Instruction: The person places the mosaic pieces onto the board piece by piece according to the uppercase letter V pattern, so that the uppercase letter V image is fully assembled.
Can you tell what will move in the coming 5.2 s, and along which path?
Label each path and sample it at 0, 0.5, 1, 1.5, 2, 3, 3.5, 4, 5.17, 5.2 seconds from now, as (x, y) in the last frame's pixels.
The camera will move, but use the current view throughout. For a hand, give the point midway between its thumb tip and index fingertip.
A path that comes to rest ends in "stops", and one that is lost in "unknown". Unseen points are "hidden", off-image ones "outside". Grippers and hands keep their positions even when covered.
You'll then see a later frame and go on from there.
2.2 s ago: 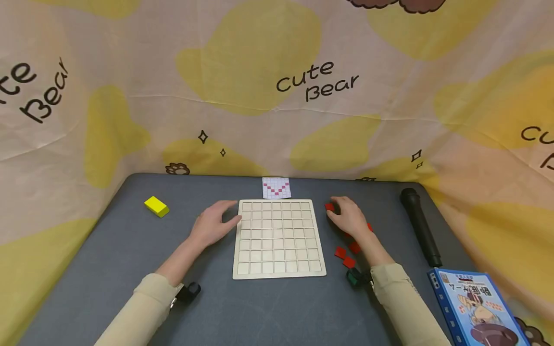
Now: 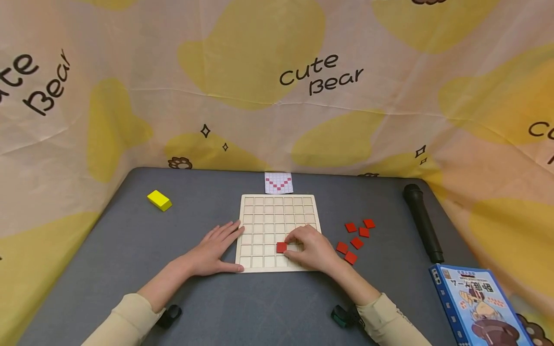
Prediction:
red square mosaic tile: (342, 247) (342, 247) (342, 247) (342, 247) (337, 241) (311, 237) (285, 237) (271, 237) stops
right hand: (283, 249) (282, 251) (303, 240) (336, 249) (334, 245) (309, 239) (283, 238) (268, 237) (284, 230) (286, 229)

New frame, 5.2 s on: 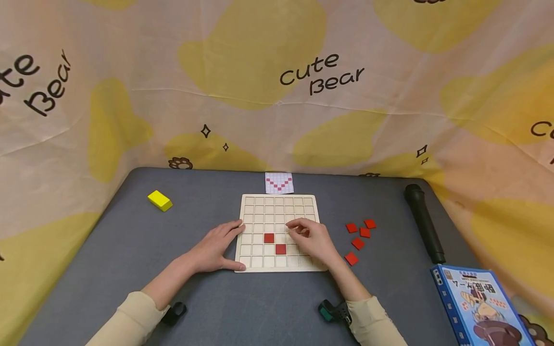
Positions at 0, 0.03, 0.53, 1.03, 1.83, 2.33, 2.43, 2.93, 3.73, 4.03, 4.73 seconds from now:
red square mosaic tile: (351, 228) (351, 228) (351, 227) (351, 227) (344, 226) (322, 223) (316, 224) (291, 224) (262, 227) stops
right hand: (285, 230) (287, 229) (324, 225) (350, 226) (342, 226) (319, 224) (314, 225) (287, 225) (258, 226) (256, 226) (272, 224)

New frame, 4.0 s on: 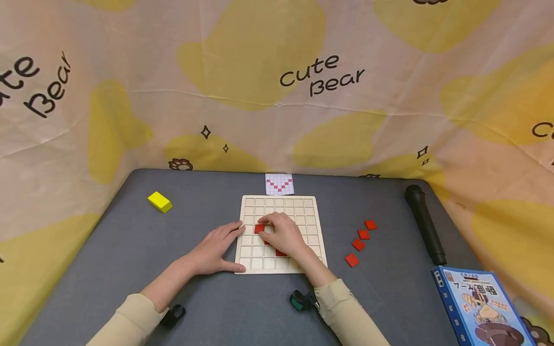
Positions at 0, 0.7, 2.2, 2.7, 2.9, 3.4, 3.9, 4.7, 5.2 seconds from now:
red square mosaic tile: (370, 225) (370, 225) (368, 224) (362, 222) (359, 221) (333, 218) (305, 221) (272, 223) (256, 220)
right hand: (256, 228) (273, 225) (367, 223) (362, 222) (359, 221) (333, 219) (305, 220) (270, 220) (253, 216)

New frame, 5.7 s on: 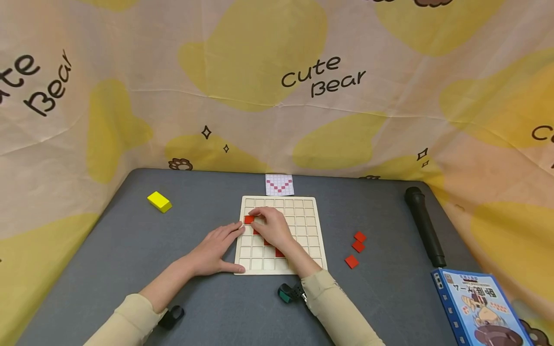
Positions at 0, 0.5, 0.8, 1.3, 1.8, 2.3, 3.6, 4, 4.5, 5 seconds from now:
red square mosaic tile: (360, 236) (360, 236) (360, 236) (360, 236) (360, 237) (360, 237) (352, 235) (346, 232) (320, 232) (298, 236)
right hand: (247, 219) (249, 218) (265, 221) (303, 228) (336, 233) (355, 233) (351, 236) (344, 234) (318, 234) (295, 238)

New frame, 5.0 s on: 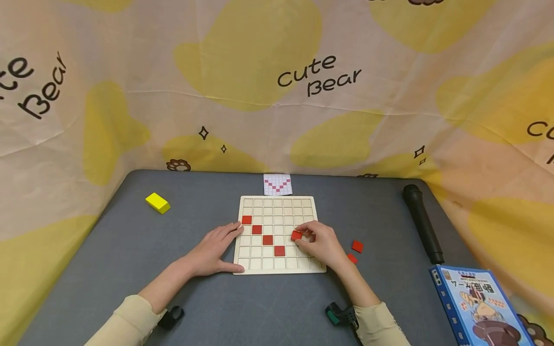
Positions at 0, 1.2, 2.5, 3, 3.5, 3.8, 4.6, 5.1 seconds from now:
red square mosaic tile: (357, 246) (357, 246) (357, 245) (355, 242) (339, 235) (328, 233) (302, 228) (300, 229)
right hand: (293, 237) (304, 234) (355, 245) (353, 243) (337, 237) (324, 235) (299, 230) (298, 230)

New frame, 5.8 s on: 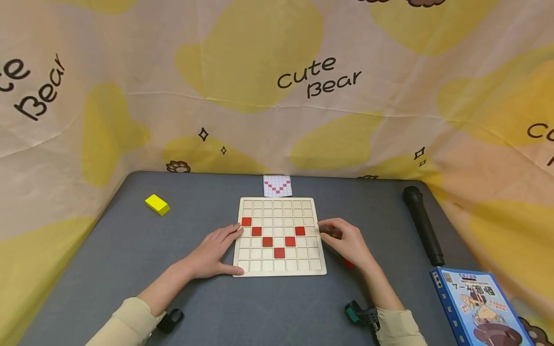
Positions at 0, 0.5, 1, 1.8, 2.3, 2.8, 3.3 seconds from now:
red square mosaic tile: (350, 264) (348, 261) (347, 257) (335, 240) (320, 225) (310, 220) (309, 221)
right hand: (316, 231) (337, 252) (341, 257) (331, 240) (316, 226) (308, 221) (307, 221)

